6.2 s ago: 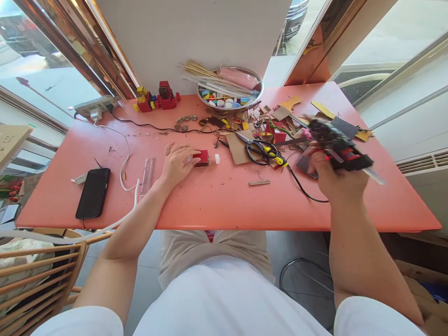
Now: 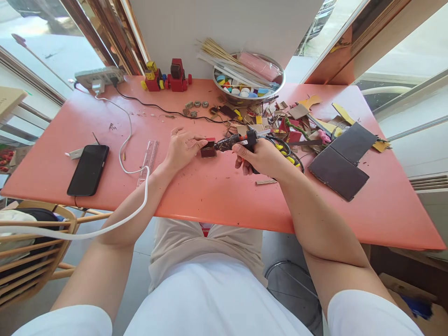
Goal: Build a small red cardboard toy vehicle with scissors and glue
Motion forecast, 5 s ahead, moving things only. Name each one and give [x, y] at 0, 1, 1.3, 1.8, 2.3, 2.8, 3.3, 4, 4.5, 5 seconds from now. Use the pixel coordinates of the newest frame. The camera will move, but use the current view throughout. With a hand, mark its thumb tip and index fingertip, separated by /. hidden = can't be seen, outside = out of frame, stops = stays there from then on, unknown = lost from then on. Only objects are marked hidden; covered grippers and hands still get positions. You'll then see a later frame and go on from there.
black hot glue gun: [238, 142] [228, 146] [223, 149] [220, 152] [219, 149] [220, 148] [221, 149] [222, 150] stops
left hand: [204, 140]/[205, 141] [203, 157]/[204, 135] [205, 157]/[206, 147] [206, 157]/[205, 150] [208, 157]/[207, 149] [209, 156]/[206, 150] [210, 155]/[207, 151] [206, 156]/[206, 150] stops
right hand: [217, 149]/[240, 162] [210, 151]/[230, 164] [207, 156]/[225, 162] [205, 157]/[223, 161] [207, 155]/[224, 157] [207, 155]/[225, 158] [208, 155]/[224, 158] [208, 157]/[221, 160] [209, 157]/[222, 162] [209, 157]/[223, 164]

